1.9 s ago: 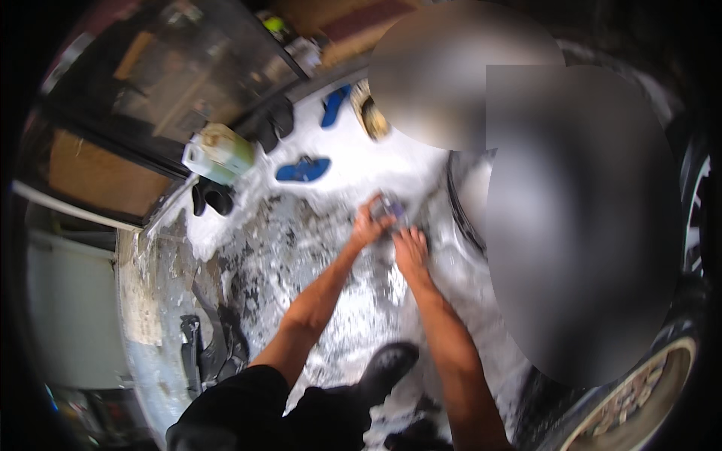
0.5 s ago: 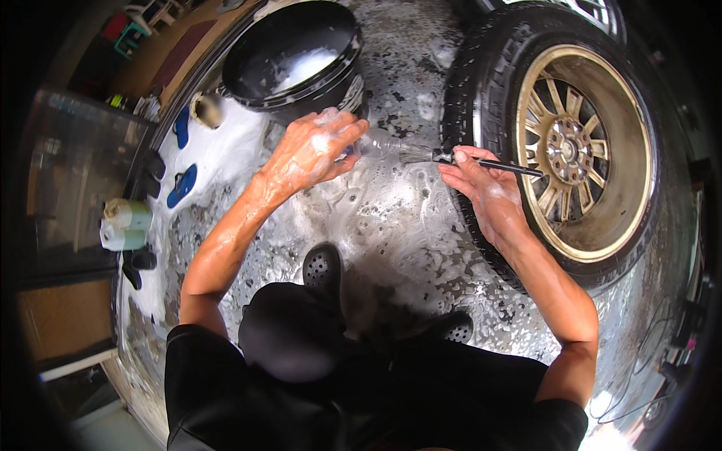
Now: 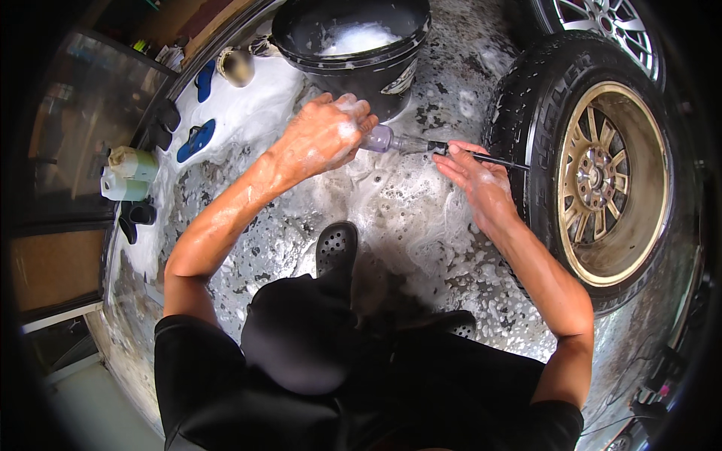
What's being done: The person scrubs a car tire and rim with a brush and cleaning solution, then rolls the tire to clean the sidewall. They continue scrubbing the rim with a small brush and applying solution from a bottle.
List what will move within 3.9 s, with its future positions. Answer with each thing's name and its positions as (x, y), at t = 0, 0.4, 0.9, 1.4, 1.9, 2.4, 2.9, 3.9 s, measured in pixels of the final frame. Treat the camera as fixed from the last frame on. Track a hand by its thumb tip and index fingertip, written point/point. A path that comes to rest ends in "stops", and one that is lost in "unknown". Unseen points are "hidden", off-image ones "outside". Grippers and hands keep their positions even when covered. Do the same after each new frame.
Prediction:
small clear bottle of purple solution: (380, 139) (366, 138) (345, 153) (349, 152) (319, 145) (595, 134) (584, 148) (578, 140)
thin black detailing brush: (465, 152) (463, 150) (473, 146) (631, 142) (581, 114) (610, 130) (613, 140) (587, 130)
left hand: (347, 144)/(369, 117) (352, 152)/(356, 123) (354, 164)/(343, 141) (351, 163)/(341, 143) (329, 150)/(315, 132) (590, 153)/(595, 119) (576, 162)/(589, 137) (572, 154)/(587, 129)
right hand: (455, 146)/(448, 146) (452, 138)/(448, 150) (465, 138)/(465, 137) (627, 131)/(623, 130) (596, 116)/(592, 111) (600, 117)/(600, 114) (605, 121)/(600, 116) (592, 117)/(584, 105)

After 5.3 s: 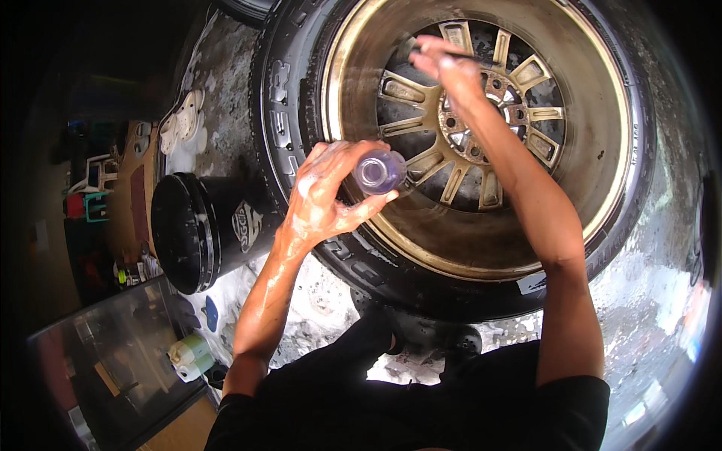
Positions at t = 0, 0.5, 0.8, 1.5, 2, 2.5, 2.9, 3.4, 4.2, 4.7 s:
small clear bottle of purple solution: (380, 171) (380, 170) (380, 172) (382, 167) (389, 165) (387, 165) (394, 166) (387, 163) (379, 168) (383, 168)
thin black detailing brush: (438, 50) (425, 69) (415, 84) (407, 84) (417, 89) (418, 76) (418, 80) (428, 62) (473, 41) (464, 39)
right hand: (426, 50)/(417, 41) (398, 78)/(391, 75) (399, 82)/(391, 82) (400, 84)/(395, 84) (404, 100)/(396, 99) (405, 80)/(400, 81) (406, 89)/(401, 80) (402, 76)/(399, 70) (456, 40)/(447, 34) (482, 27)/(477, 27)

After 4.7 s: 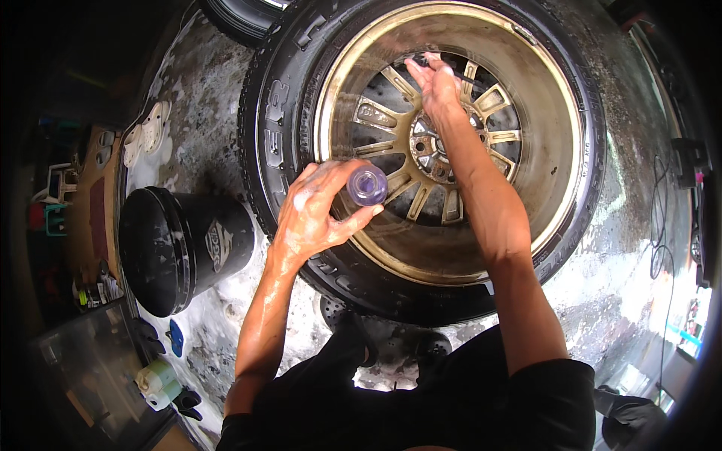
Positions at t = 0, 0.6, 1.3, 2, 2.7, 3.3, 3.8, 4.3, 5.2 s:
thin black detailing brush: (434, 65) (451, 67) (433, 83) (430, 62) (414, 56) (433, 66) (445, 62) (494, 77) (483, 68)
left hand: (375, 206)/(365, 165) (370, 208)/(361, 165) (372, 211)/(359, 166) (379, 211)/(366, 163) (380, 209)/(366, 162) (378, 210)/(365, 164) (375, 216)/(363, 169) (379, 217)/(367, 168) (380, 221)/(365, 167)
right hand: (453, 55)/(448, 55) (446, 56)/(442, 54) (407, 68)/(401, 65) (413, 65)/(410, 68) (414, 67)/(407, 71) (437, 78)/(429, 68) (441, 74)/(434, 65) (493, 85)/(488, 80) (484, 81)/(478, 73)

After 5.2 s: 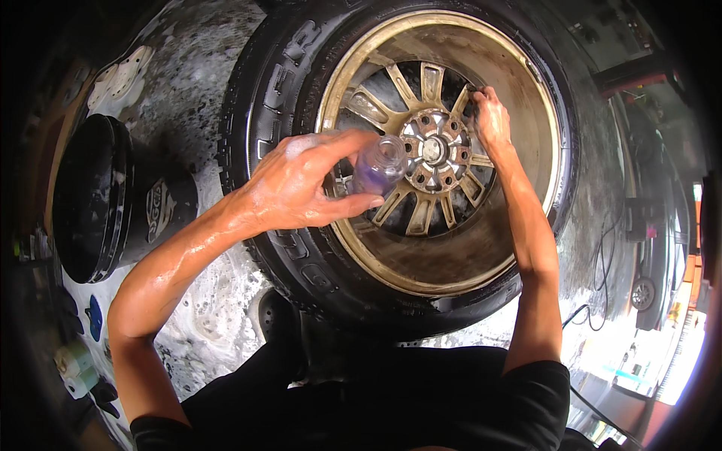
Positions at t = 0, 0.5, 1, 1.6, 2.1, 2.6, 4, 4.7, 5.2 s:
thin black detailing brush: (481, 96) (491, 101) (497, 88) (489, 91) (471, 78) (451, 75) (421, 84) (503, 124) (489, 130)
right hand: (478, 108)/(474, 100) (486, 103)/(477, 101) (483, 85)/(483, 86) (472, 91)/(474, 95) (450, 83)/(451, 85) (444, 88)/(445, 88) (422, 93)/(425, 88) (497, 129)/(494, 125) (489, 136)/(485, 128)

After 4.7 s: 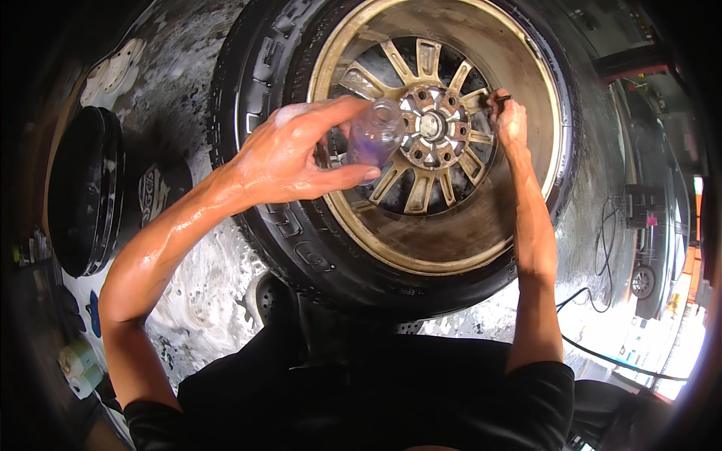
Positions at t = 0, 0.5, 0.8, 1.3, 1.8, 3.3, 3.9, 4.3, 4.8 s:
thin black detailing brush: (499, 100) (484, 106) (488, 105) (488, 109) (497, 107) (502, 138) (508, 135) (505, 113) (502, 122)
left hand: (364, 179)/(362, 113) (365, 181)/(365, 114) (366, 180)/(365, 113) (366, 181)/(365, 109) (368, 182)/(370, 107) (364, 173)/(368, 110) (369, 174)/(371, 103) (368, 164)/(365, 114) (371, 162)/(359, 126)
right hand: (493, 105)/(489, 101) (484, 112)/(480, 105) (487, 112)/(482, 106) (490, 112)/(478, 103) (492, 109)/(481, 104) (483, 128)/(492, 136) (499, 129)/(501, 128) (501, 124)/(500, 117) (497, 124)/(498, 120)

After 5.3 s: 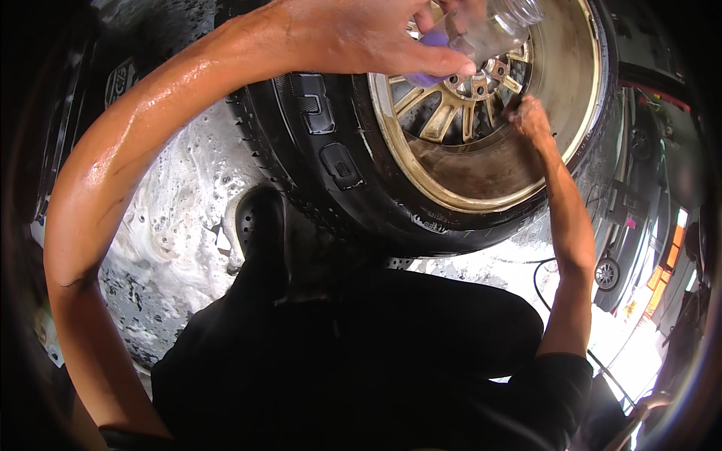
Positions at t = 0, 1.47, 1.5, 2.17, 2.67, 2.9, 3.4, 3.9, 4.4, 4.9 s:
small clear bottle of purple solution: (474, 34) (466, 40) (466, 40) (464, 41) (463, 40) (462, 40) (468, 41) (460, 38) (461, 36) (460, 43)
thin black detailing brush: (519, 109) (514, 106) (514, 110) (509, 110) (520, 101) (515, 102) (515, 111) (530, 93) (521, 97) (498, 118)
left hand: (453, 61)/outside (457, 65)/(468, 12) (457, 65)/(468, 12) (454, 66)/(466, 12) (453, 59)/(465, 8) (457, 64)/(469, 13) (455, 68)/(465, 12) (451, 65)/(457, 8) (453, 65)/(459, 11) (450, 57)/(463, 9)
right hand: (508, 109)/(512, 111) (502, 107)/(501, 102) (503, 108)/(502, 104) (509, 112)/(504, 109) (511, 101)/(504, 105) (513, 101)/(506, 104) (505, 115)/(506, 113) (503, 89)/(511, 92) (497, 95)/(506, 98) (479, 123)/(490, 114)

